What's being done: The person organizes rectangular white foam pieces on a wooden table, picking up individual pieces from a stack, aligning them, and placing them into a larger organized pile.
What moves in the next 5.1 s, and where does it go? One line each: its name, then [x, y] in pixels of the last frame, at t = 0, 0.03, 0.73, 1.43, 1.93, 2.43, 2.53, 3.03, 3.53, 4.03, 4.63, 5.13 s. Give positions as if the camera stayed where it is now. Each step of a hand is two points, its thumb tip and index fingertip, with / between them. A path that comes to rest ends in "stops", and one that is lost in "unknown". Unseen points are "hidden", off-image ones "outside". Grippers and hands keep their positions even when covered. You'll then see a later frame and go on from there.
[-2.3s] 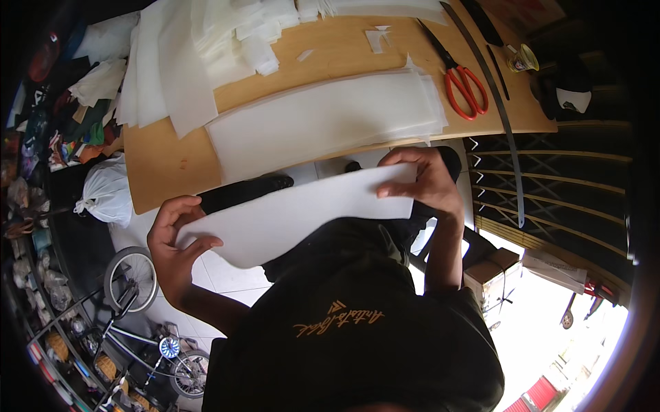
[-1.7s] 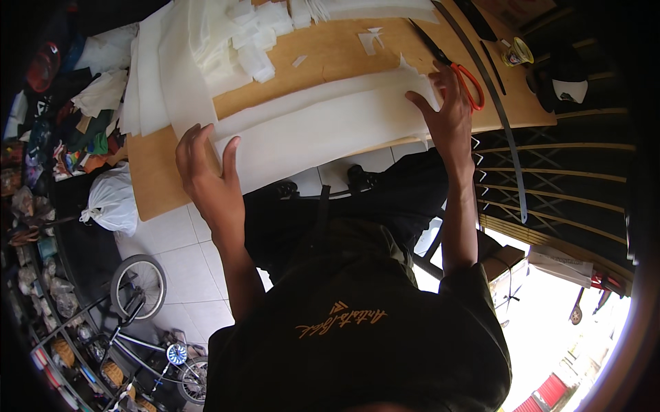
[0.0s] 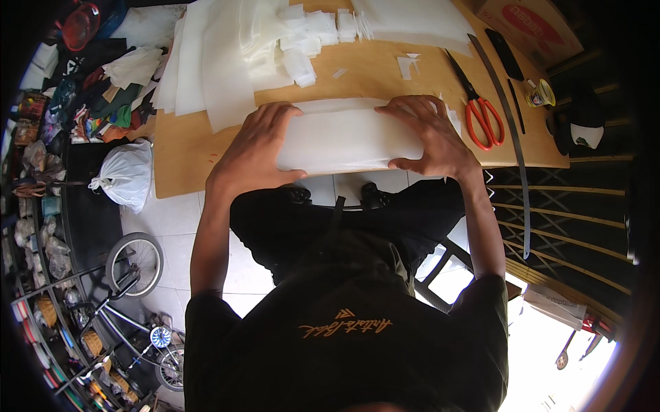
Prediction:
white foam strip: [225, 60] [225, 60] [225, 60] [225, 60] [225, 60] [225, 60] [225, 60] [225, 60] [238, 32] [224, 3] [341, 158] [350, 138]
left hand: [298, 169]/[300, 111] [297, 170]/[299, 112] [307, 175]/[300, 102] [339, 181]/[322, 102] [347, 165]/[339, 110] [345, 165]/[334, 107] [344, 165]/[333, 106] [319, 112]/[293, 69] [231, 76]/[225, 56] [217, 117]/[230, 64] [257, 145]/[261, 133] [317, 173]/[302, 107]
right hand: [396, 164]/[381, 110] [397, 165]/[382, 110] [394, 173]/[384, 100] [378, 175]/[366, 115] [377, 169]/[358, 126] [381, 167]/[365, 121] [383, 169]/[366, 119] [372, 185]/[357, 120] [364, 184]/[354, 121] [354, 153]/[369, 85] [431, 143]/[432, 132] [394, 178]/[386, 94]

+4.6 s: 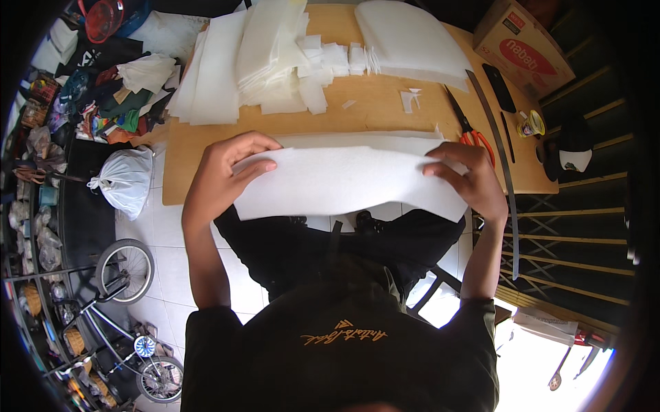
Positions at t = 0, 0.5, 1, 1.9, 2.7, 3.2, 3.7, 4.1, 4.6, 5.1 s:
white foam strip: [349, 180] [355, 164] [352, 164] [345, 203] [354, 160] [356, 161] [354, 159] stops
left hand: [272, 163]/[276, 152] [322, 195]/[313, 132] [303, 196]/[301, 133] [252, 212]/[243, 190] [283, 161]/[268, 135] [363, 171]/[357, 142] [351, 193]/[344, 128] [350, 198]/[335, 132] [226, 57]/[213, 58] [289, 50]/[260, 40]
right hand: [428, 171]/[429, 162] [392, 204]/[389, 126] [394, 196]/[383, 132] [425, 207]/[422, 181] [430, 147]/[426, 133] [365, 165]/[363, 132] [361, 204]/[362, 132] stops

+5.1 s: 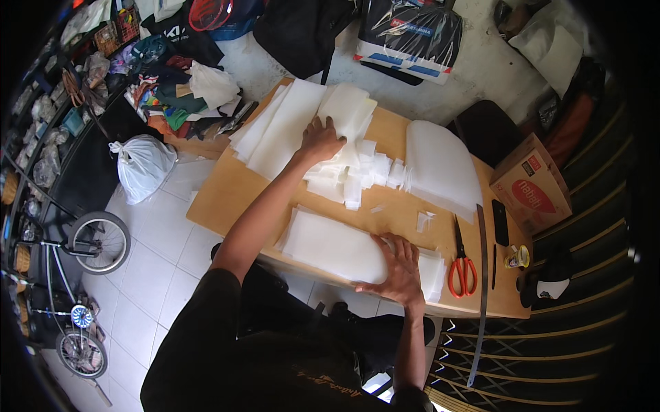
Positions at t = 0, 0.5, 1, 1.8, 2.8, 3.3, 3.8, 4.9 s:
white foam strip with mesh end: [336, 116] [342, 79] [346, 84] [264, 144] [392, 236] [417, 243] [420, 253] [409, 271]
white foam strip: hidden hidden [346, 137] [328, 99] hidden hidden hidden hidden
left hand: [345, 140]/[325, 118] [318, 103]/[327, 83] [267, 132]/[282, 97] [195, 216]/[199, 180] [293, 280]/[320, 216] [324, 268]/[326, 255] [338, 263]/[335, 241] [374, 312]/[388, 283]
right hand: [355, 291]/[377, 237] [357, 294]/[379, 235] [370, 268]/[387, 231] [350, 100]/[352, 96] [419, 237]/[423, 221] [448, 247]/[459, 239] [436, 268]/[461, 262] [376, 334]/[412, 302]

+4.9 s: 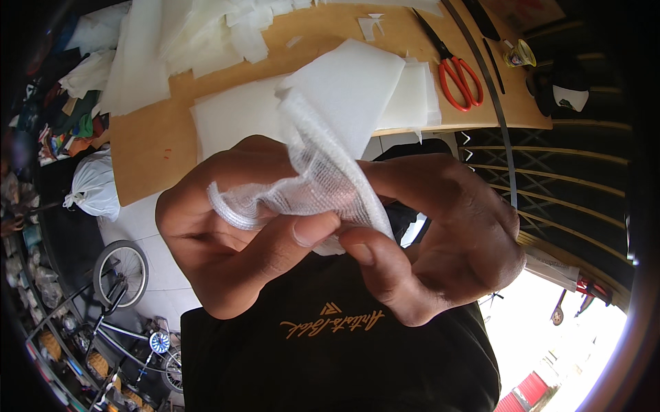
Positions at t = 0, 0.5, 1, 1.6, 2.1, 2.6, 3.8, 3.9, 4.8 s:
white foam strip with mesh end: [340, 108] [315, 117] [349, 106] [349, 220] [325, 156] [326, 133] [326, 176] [335, 176] [325, 156]
left hand: [312, 222]/[301, 157] [264, 222]/[246, 164] [232, 222]/[248, 128] [266, 263]/[221, 146] [270, 272]/[206, 148] [304, 244]/[299, 197] [270, 179]/[277, 139] [284, 185]/[298, 147] [339, 183]/[313, 140]
right hand: [329, 269]/[377, 175] [330, 278]/[370, 172] [340, 187]/[349, 146] [411, 189]/[391, 162] [307, 263]/[341, 259] [325, 274]/[323, 287] [387, 321]/[399, 246] [385, 230]/[412, 128] [334, 170]/[342, 136]

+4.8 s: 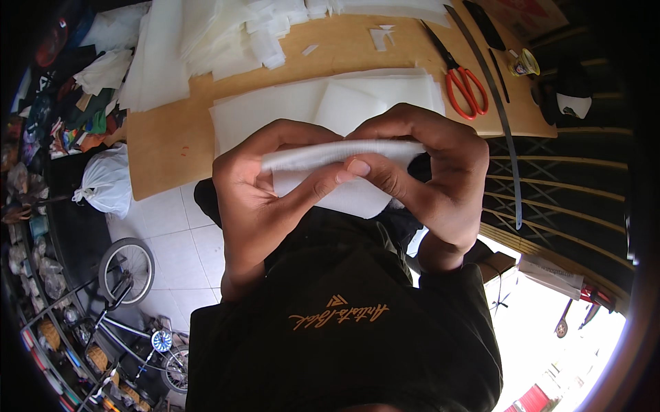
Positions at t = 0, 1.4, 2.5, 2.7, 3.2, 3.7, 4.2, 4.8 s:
white foam strip with mesh end: [342, 154] [323, 107] [304, 107] [292, 110] stops
white foam strip: hidden hidden [188, 9] [188, 9] outside [210, 2] outside outside
left hand: [354, 180]/[331, 141] [227, 129]/[217, 135] [346, 139]/[319, 90] [285, 82]/[258, 46] [199, 21]/[196, 14] [225, 28]/[206, 17] [193, 23]/[193, 25] [222, 46]/[216, 18]
right hand: [350, 167]/[358, 137] [441, 95]/[447, 100] [336, 114]/[345, 73] [343, 110]/[351, 69] [356, 117]/[363, 90] [355, 117]/[360, 91] [355, 115]/[360, 90] [292, 60]/[307, 42]

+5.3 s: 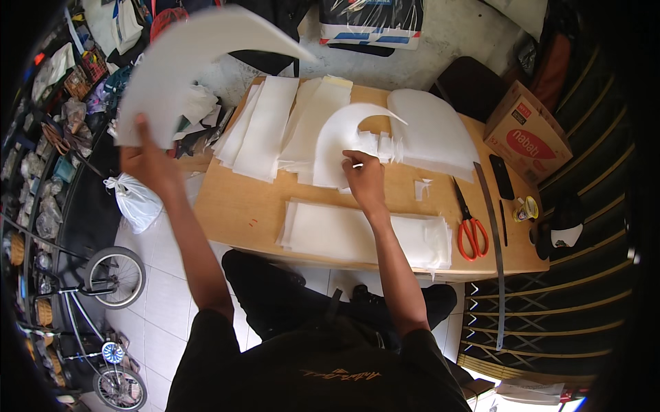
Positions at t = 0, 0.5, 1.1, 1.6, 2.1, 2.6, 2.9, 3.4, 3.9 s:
white foam strip: [191, 46] [242, 178] [349, 262] [366, 239] [362, 237] [362, 237] [362, 237] hidden hidden
white foam strip: [340, 124] [305, 115] [321, 132] [321, 132] [321, 132] [326, 132] [383, 181] [380, 234] [374, 238]
left hand: [142, 117]/[143, 119] [182, 209]/[178, 203] [295, 237]/[290, 232] [312, 227]/[300, 217] [306, 221]/[298, 215] [327, 210]/[319, 192] [329, 174]/[334, 161] [307, 213]/[301, 195] [314, 223]/[313, 212]
right hand: [347, 162]/[347, 150] [336, 139]/[343, 125] [411, 271]/[414, 248] [427, 236]/[439, 226] [370, 184]/[371, 159] [372, 165]/[361, 148] [433, 208]/[425, 190] [442, 241]/[450, 234] [432, 246]/[450, 237]

